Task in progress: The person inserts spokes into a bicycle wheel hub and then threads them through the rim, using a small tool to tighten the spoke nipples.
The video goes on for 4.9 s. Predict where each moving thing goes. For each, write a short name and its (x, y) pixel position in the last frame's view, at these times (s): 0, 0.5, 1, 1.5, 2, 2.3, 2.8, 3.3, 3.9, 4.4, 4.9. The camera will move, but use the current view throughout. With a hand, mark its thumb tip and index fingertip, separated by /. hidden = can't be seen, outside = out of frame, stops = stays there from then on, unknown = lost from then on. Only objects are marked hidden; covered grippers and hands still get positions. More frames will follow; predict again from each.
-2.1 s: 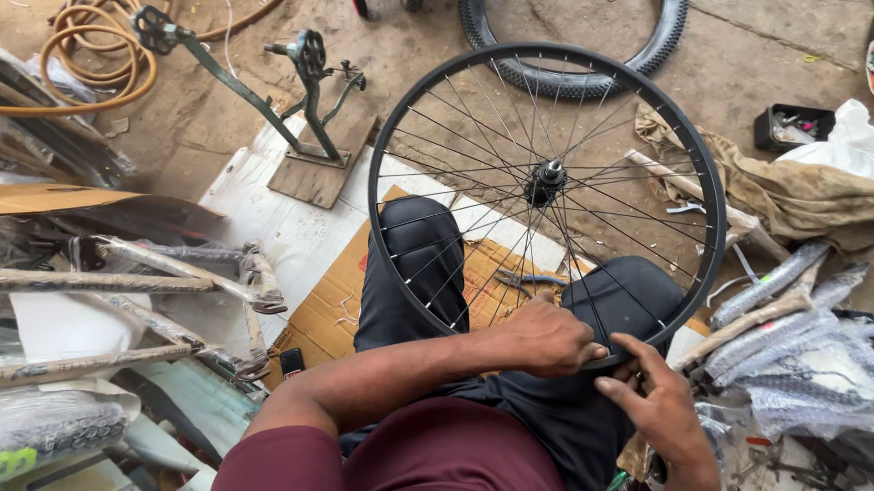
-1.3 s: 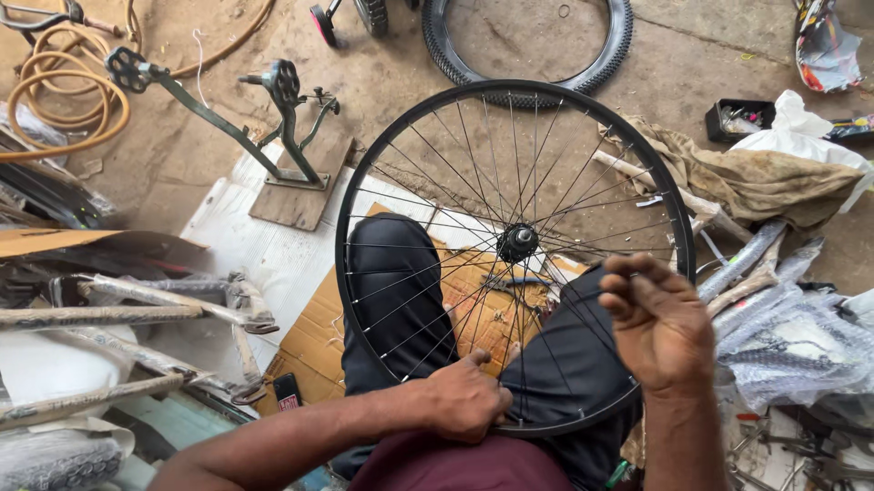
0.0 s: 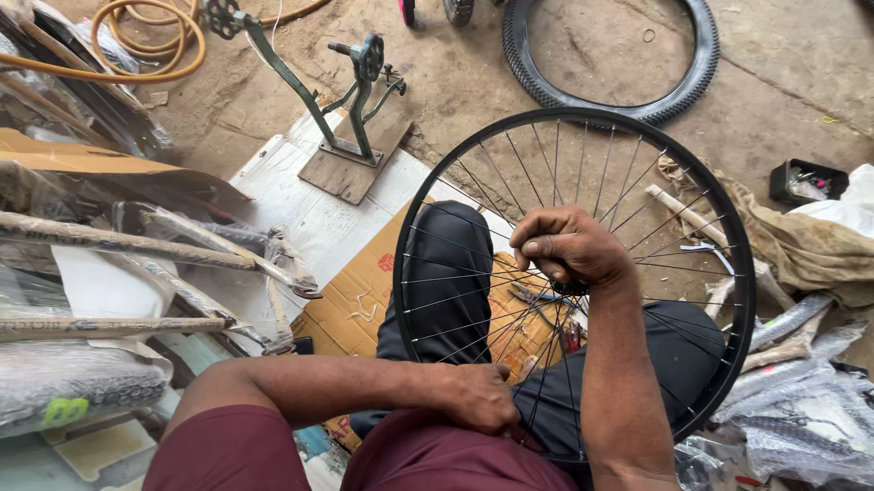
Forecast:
black spoked bicycle wheel: (574, 284) (574, 282) (575, 286) (582, 269) (556, 243) (541, 269) (563, 301) (514, 273) (534, 275) (537, 281) (563, 236)
left hand: (504, 440)/(498, 430) (496, 436)/(498, 431) (500, 439)/(497, 432) (509, 432)/(499, 420) (568, 375)/(558, 362) (563, 327)/(575, 328) (515, 253)/(518, 258) (592, 364)/(584, 353) (598, 370)/(616, 355) (603, 378)/(606, 362) (619, 388)/(601, 377)
right hand: (528, 245)/(517, 244) (524, 252)/(515, 251) (525, 253)/(514, 251) (520, 251)/(508, 248) (707, 270)/(710, 269) (689, 345)/(700, 349) (729, 347)/(724, 356) (706, 339)/(711, 346) (696, 351)/(704, 346) (615, 408)/(630, 413) (603, 413)/(622, 417)

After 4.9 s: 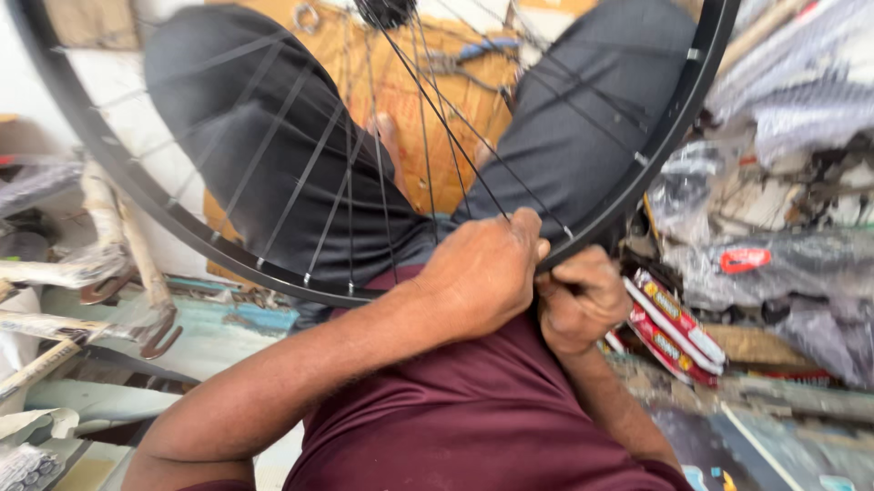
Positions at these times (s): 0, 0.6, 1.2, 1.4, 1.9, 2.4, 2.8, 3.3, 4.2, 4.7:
black spoked bicycle wheel: (385, 41) (381, 24) (371, 2) (385, 16) (380, 54) (379, 57) (377, 52) (380, 45) (365, 42) (377, 12)
left hand: (544, 247)/(519, 239) (538, 258)/(517, 260) (528, 272)/(512, 267) (525, 291)/(507, 271) (524, 287)/(503, 281) (522, 284)/(504, 278) (518, 285)/(500, 278) (523, 285)/(508, 275) (532, 277)/(501, 271) (470, 298)/(468, 286)
right hand: (541, 269)/(562, 270) (534, 276)/(560, 276) (526, 274)/(547, 272) (529, 277)/(549, 273) (526, 280)/(535, 271) (525, 288)/(535, 276) (524, 291)/(535, 282) (528, 295)/(536, 287) (517, 160)/(545, 125) (459, 99)/(473, 74)

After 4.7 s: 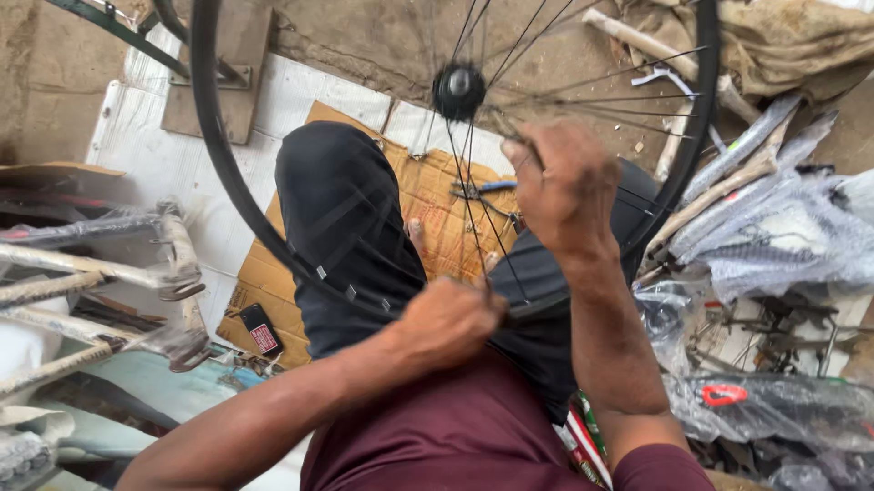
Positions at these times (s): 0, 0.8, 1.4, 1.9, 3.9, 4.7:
black spoked bicycle wheel: (457, 91) (456, 92) (464, 111) (477, 107) (479, 94) (469, 91)
left hand: (487, 316)/(486, 308) (465, 294)/(467, 277) (511, 245)/(521, 226) (524, 254)/(524, 242) (534, 279)/(520, 266) (530, 286)/(513, 271)
right hand: (508, 147)/(520, 131) (502, 247)/(501, 226) (519, 266)/(527, 249) (520, 238)/(533, 213) (618, 139)/(622, 138) (626, 145)/(627, 140)

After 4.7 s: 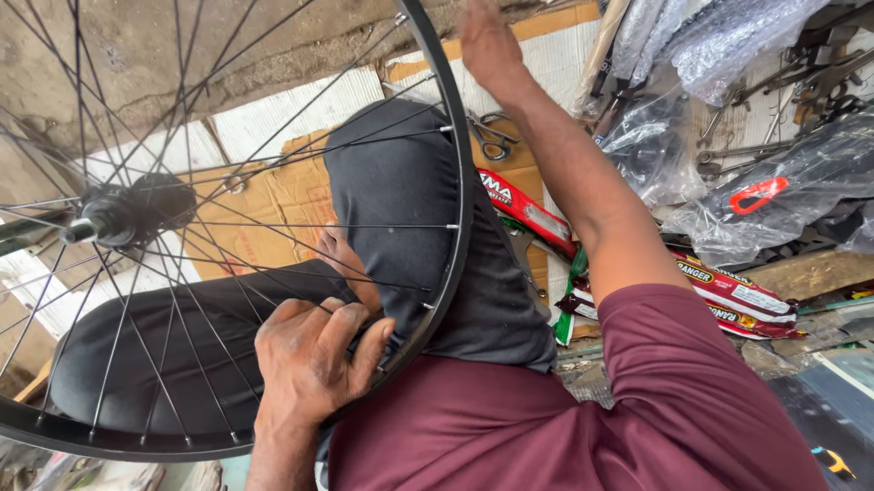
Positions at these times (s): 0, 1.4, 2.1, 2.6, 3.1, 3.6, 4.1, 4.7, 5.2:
black spoked bicycle wheel: (137, 209) (137, 214) (125, 221) (137, 227) (222, 201) (188, 212) (190, 161) (204, 177) (209, 179)
left hand: (390, 319)/(360, 319) (394, 313)/(364, 313) (394, 323)/(363, 322) (398, 319)/(369, 322) (376, 261)/(356, 264) (394, 300)/(384, 291) (410, 301)/(404, 296) (414, 301)/(402, 303) (416, 290)/(402, 292)
right hand: (467, 27)/(464, 20) (543, 33)/(536, 27) outside unknown

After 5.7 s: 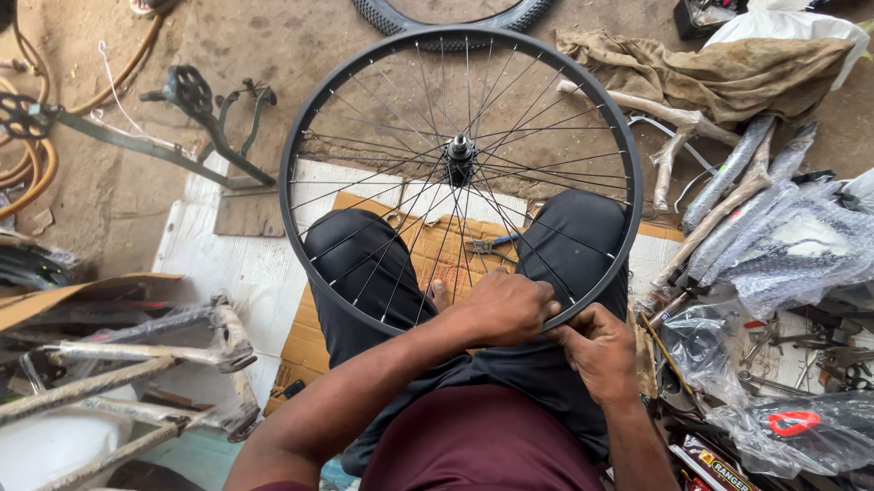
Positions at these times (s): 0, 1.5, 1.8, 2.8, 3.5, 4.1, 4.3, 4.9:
black spoked bicycle wheel: (460, 172) (462, 172) (458, 170) (461, 176) (457, 170) (455, 170) (463, 173) (480, 179)
left hand: (556, 308)/(536, 308) (546, 299)/(535, 297) (553, 308)/(544, 303) (552, 311)/(546, 303) (572, 301)/(547, 310) (555, 310)/(550, 306) (565, 306)/(542, 315) (532, 338)/(522, 338)
right hand: (552, 328)/(565, 330) (560, 324)/(571, 322) (559, 318)/(565, 318) (559, 318)/(569, 314) (558, 322)/(567, 314) (675, 307)/(677, 293) (662, 309)/(661, 298) (647, 232)/(644, 226)

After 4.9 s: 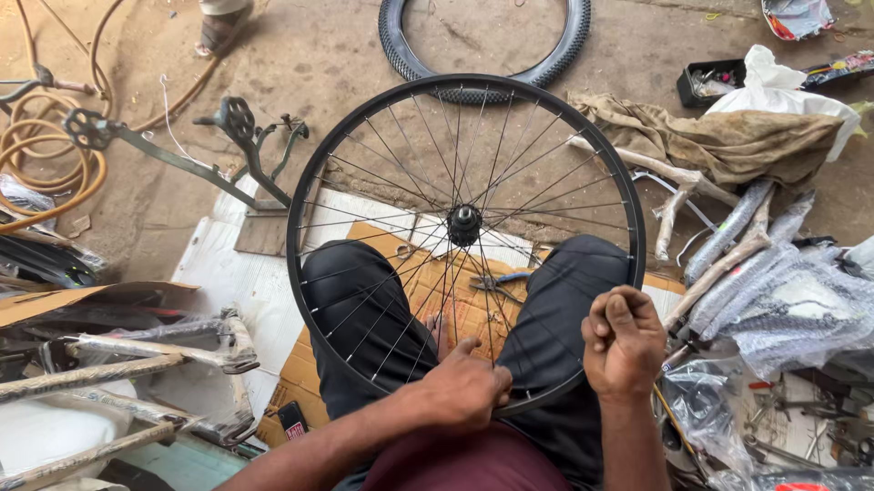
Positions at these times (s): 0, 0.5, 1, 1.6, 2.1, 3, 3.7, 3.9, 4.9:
black spoked bicycle wheel: (464, 233) (464, 219) (439, 263) (443, 277) (460, 231) stops
left hand: (503, 397)/(494, 396) (504, 395)/(496, 378) (524, 370)/(516, 368) (545, 377)/(536, 368) (546, 393)/(535, 385) (548, 399)/(539, 400) stops
right hand: (621, 301)/(617, 294) (622, 319)/(619, 309) (615, 329)/(614, 318) (595, 404)/(603, 393) (559, 410)/(570, 408) (554, 414)/(566, 415) (559, 413)/(569, 414) (547, 415)/(560, 420) (557, 412)/(568, 416)

